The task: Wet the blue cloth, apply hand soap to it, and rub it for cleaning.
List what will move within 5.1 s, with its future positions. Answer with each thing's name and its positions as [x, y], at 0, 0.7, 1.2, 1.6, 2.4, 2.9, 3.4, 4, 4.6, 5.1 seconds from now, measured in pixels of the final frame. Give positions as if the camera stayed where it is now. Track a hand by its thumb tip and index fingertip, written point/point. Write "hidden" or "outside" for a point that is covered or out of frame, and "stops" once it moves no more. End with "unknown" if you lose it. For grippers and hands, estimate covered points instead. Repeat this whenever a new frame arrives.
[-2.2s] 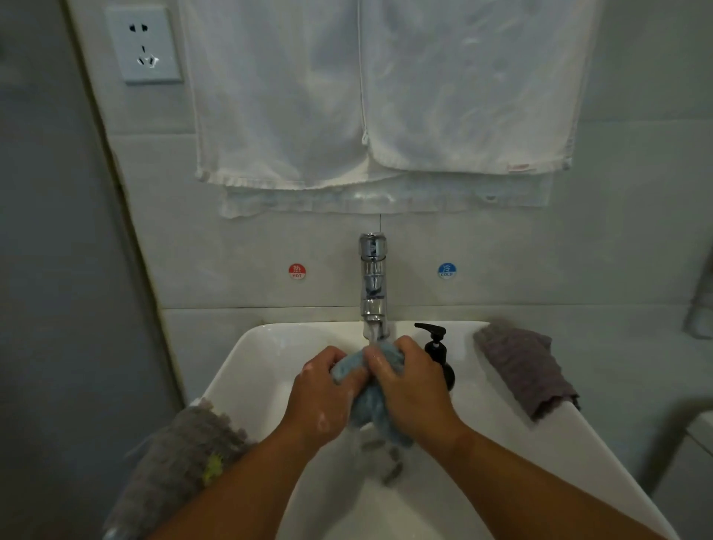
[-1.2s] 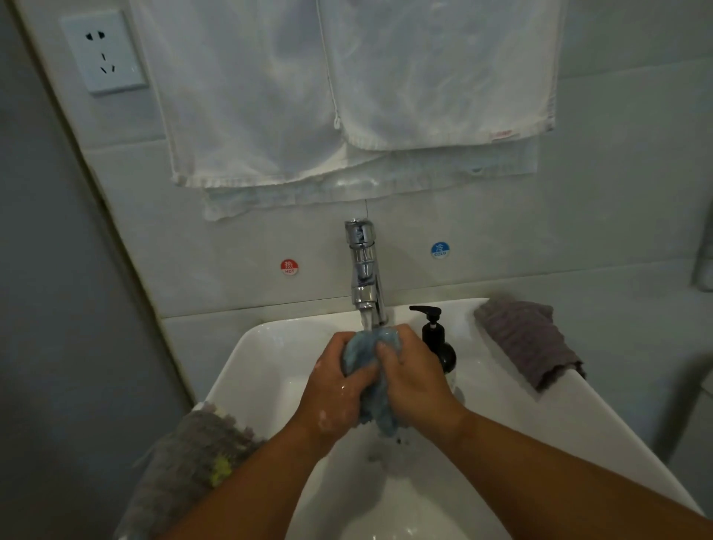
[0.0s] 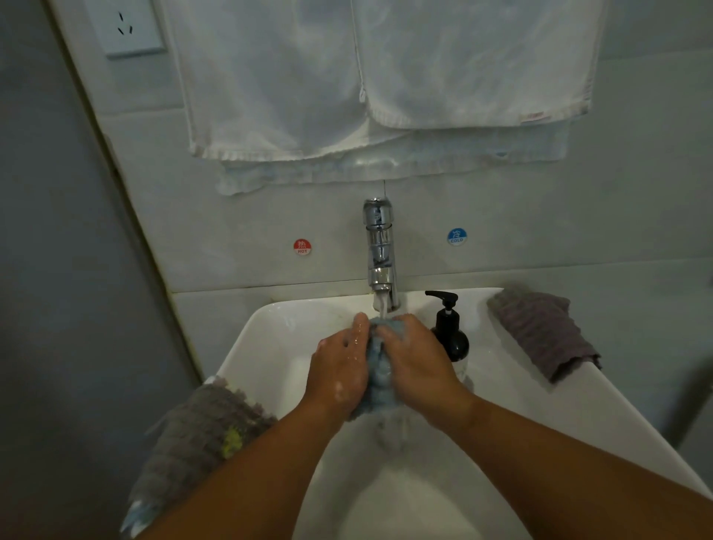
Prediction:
blue cloth: [380, 367] [382, 370] [380, 360] [376, 349] [381, 349] [380, 351] [376, 356] [379, 352] stops
left hand: [357, 311]/[373, 330] [365, 318]/[384, 326] [362, 313]/[369, 327] [366, 332]/[375, 314] [375, 332]/[376, 314] [364, 327]/[372, 335] [360, 320]/[367, 324] [367, 324]/[360, 322] [389, 339]/[383, 334] [374, 327]/[374, 314]
right hand: [375, 321]/[366, 327] [387, 308]/[375, 330] [375, 318]/[368, 325] [368, 330]/[372, 305] [386, 317]/[384, 315] [385, 318]/[376, 317] [372, 323]/[367, 314] [376, 325]/[372, 321] [383, 319]/[371, 332] [384, 322]/[380, 308]

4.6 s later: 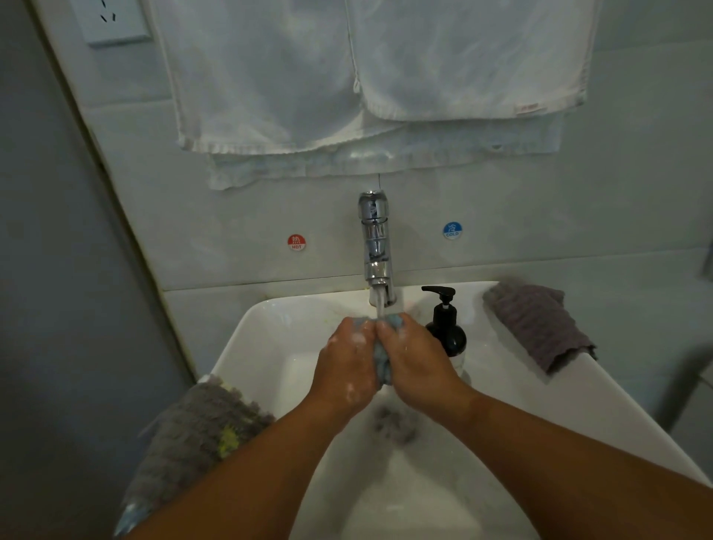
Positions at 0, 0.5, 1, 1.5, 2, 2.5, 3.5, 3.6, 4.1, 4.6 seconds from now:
blue cloth: [381, 352] [380, 347] [381, 355] [376, 335] [382, 354] [379, 343] [391, 354] [388, 354] [387, 350] [380, 336]
left hand: [386, 334]/[380, 329] [371, 322]/[371, 308] [367, 319]/[373, 330] [371, 329]/[371, 306] [365, 310]/[373, 327] [366, 319]/[371, 313] [379, 319]/[377, 313] [363, 309]/[378, 327] [377, 318]/[377, 320] [368, 318]/[369, 309]
right hand: [380, 314]/[368, 327] [381, 317]/[377, 303] [392, 322]/[377, 331] [372, 332]/[371, 306] [383, 310]/[372, 329] [378, 321]/[375, 313] [392, 303]/[378, 336] [390, 305]/[373, 335] [385, 318]/[377, 325] [380, 317]/[381, 297]

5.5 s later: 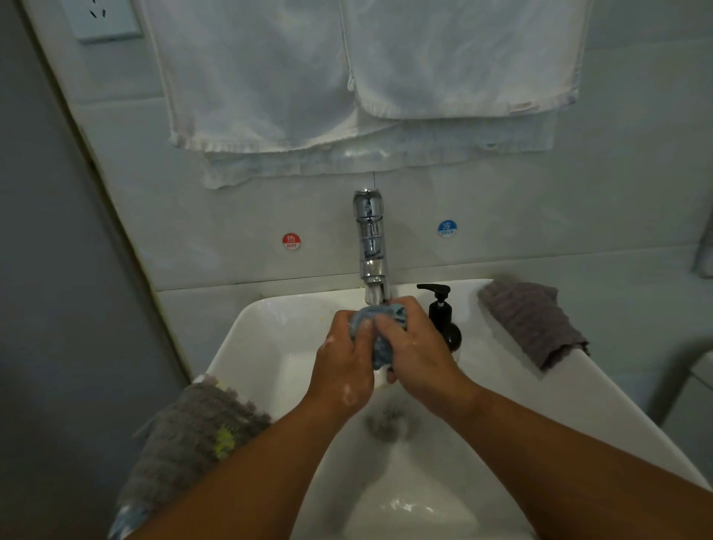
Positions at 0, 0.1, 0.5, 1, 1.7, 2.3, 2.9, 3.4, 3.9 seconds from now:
blue cloth: [380, 334] [373, 331] [377, 343] [382, 352] [379, 343] [375, 340] [380, 352] [374, 336] [382, 346]
left hand: [367, 312]/[368, 310] [354, 308]/[362, 315] [360, 310]/[364, 311] [380, 325]/[373, 321] [371, 322]/[375, 314] [374, 334]/[376, 310] [367, 318]/[371, 321] [350, 310]/[363, 301] [368, 312]/[371, 316]
right hand: [380, 307]/[379, 303] [368, 313]/[369, 298] [377, 309]/[373, 304] [384, 303]/[375, 337] [383, 320]/[378, 318] [386, 305]/[382, 306] [383, 305]/[373, 315] [368, 322]/[370, 298] [390, 297]/[381, 318]

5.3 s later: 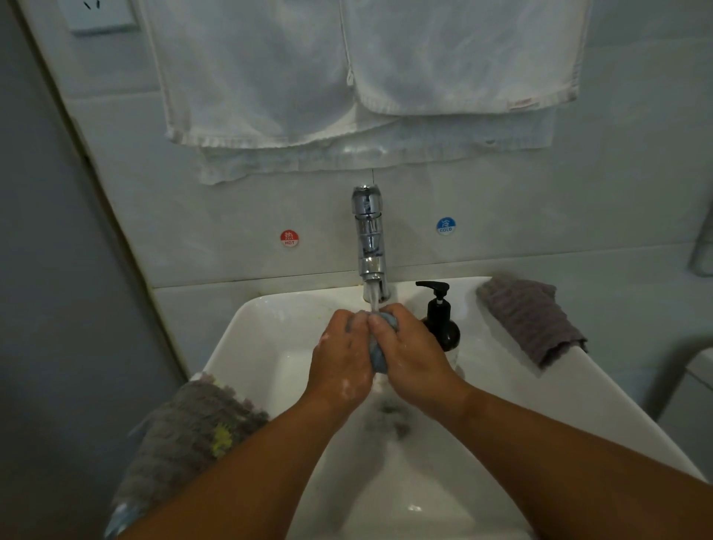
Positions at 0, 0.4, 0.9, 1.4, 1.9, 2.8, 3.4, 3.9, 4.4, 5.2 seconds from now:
blue cloth: [375, 345] [375, 351] [377, 343] [378, 336] [367, 237] [381, 344] [386, 346] [385, 344] [383, 342] hidden
left hand: [366, 319]/[362, 310] [366, 314]/[372, 328] [368, 321]/[370, 317] [388, 324]/[377, 312] [374, 229]/[361, 213] [361, 301]/[382, 316] [371, 315]/[374, 312] [362, 313]/[381, 327] [369, 313]/[376, 310] [358, 328]/[371, 346]
right hand: [375, 311]/[369, 312] [379, 305]/[362, 338] [379, 315]/[372, 314] [383, 319]/[374, 309] [376, 216]/[377, 163] [379, 302]/[371, 316] [396, 302]/[388, 316] [374, 317]/[369, 331] [390, 301]/[382, 309] [366, 350]/[361, 342]

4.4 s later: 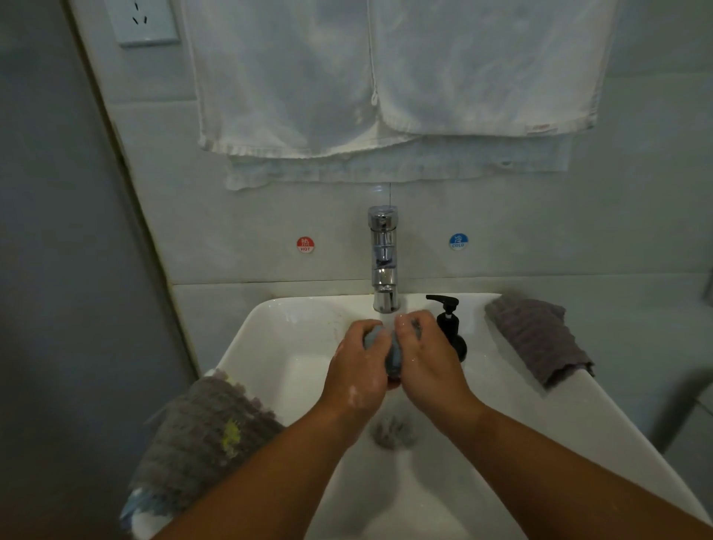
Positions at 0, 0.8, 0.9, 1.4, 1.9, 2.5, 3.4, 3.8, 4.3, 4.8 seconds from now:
blue cloth: [391, 352] hidden hidden hidden [379, 353] [370, 351] [376, 355] [369, 351] [375, 358] [381, 352]
left hand: [379, 322]/[386, 321] [367, 336]/[379, 354] [365, 337]/[379, 361] [361, 335]/[384, 368] [371, 317]/[372, 323] [377, 344]/[362, 314] [377, 344]/[354, 325] [348, 326]/[348, 316] [325, 318]/[323, 314] [322, 322]/[318, 319]
right hand: [400, 312]/[392, 320] [373, 359]/[370, 350] [372, 365]/[369, 352] [381, 401]/[380, 372] [387, 322]/[383, 334] [386, 316]/[381, 313] [395, 318]/[393, 301] [427, 304]/[411, 304] [423, 337]/[418, 291] [443, 310]/[438, 321]

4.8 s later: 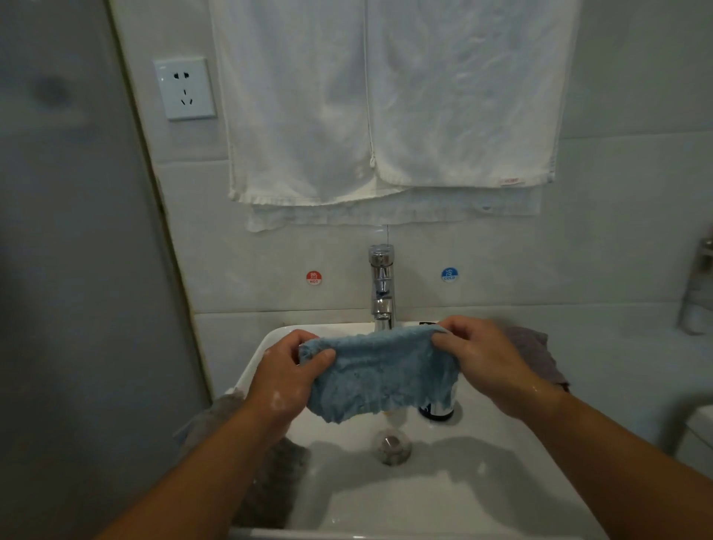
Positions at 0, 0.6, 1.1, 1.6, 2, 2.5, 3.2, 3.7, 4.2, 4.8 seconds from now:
blue cloth: [380, 372] [396, 368] [387, 360] [389, 363] [389, 363] [386, 371] [389, 369] [389, 392] [385, 408] [389, 404]
left hand: [329, 345]/[325, 343] [322, 345]/[316, 340] [301, 328]/[308, 336] [307, 334]/[306, 331] [298, 328]/[308, 330] [299, 342]/[307, 334] [301, 348]/[307, 338] [314, 356]/[321, 358] [371, 369]/[382, 355] [365, 392]/[357, 368]
right hand: [433, 335]/[428, 344] [452, 332]/[449, 332] [459, 319]/[451, 329] [467, 315]/[462, 318] [466, 328]/[455, 322] [453, 334]/[449, 330] [459, 316]/[454, 336] [438, 335]/[438, 357] [377, 362]/[369, 357] [407, 360]/[390, 360]

